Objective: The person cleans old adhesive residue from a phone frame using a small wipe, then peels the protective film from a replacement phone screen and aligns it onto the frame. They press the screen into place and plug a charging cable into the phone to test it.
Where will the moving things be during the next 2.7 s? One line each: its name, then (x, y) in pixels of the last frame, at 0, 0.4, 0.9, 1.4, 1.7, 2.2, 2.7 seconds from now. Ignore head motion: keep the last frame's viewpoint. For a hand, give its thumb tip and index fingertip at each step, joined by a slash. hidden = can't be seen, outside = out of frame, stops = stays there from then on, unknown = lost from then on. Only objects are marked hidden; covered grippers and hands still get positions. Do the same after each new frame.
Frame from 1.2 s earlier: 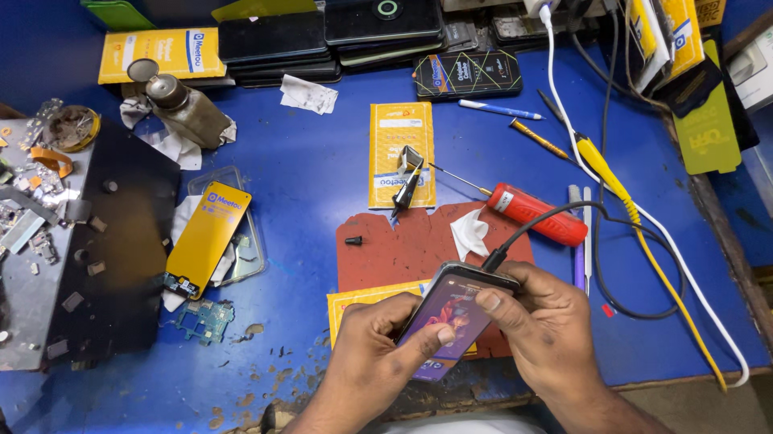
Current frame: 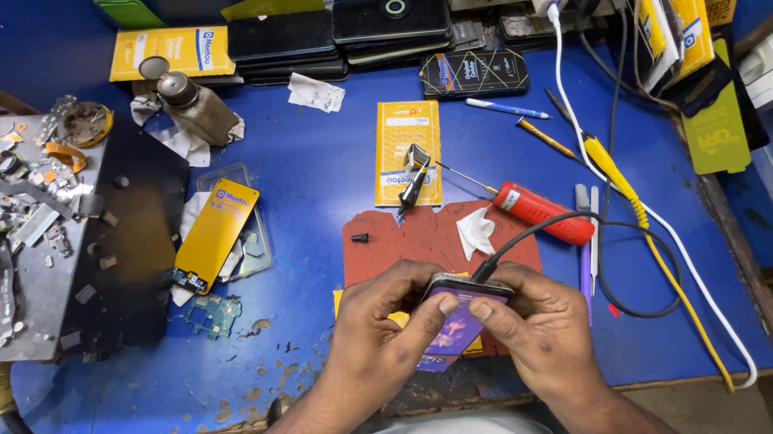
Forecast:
smartphone with purple lit screen: (455, 323) (456, 322) (456, 322) (451, 322) (453, 321) (446, 332) (424, 329)
black charging cable: (592, 216) (590, 215) (592, 216) (598, 223) (597, 220) (597, 233) (562, 228)
left hand: (449, 302)/(443, 287) (453, 301)/(444, 291) (452, 302)/(443, 290) (443, 304)/(440, 292) (447, 304)/(440, 293) (457, 346)/(456, 275) (434, 334)/(445, 320)
right hand: (482, 308)/(477, 282) (485, 307)/(476, 279) (483, 307)/(474, 281) (484, 311)/(474, 288) (486, 307)/(474, 286) (484, 327)/(475, 309) (537, 116)/(529, 117)

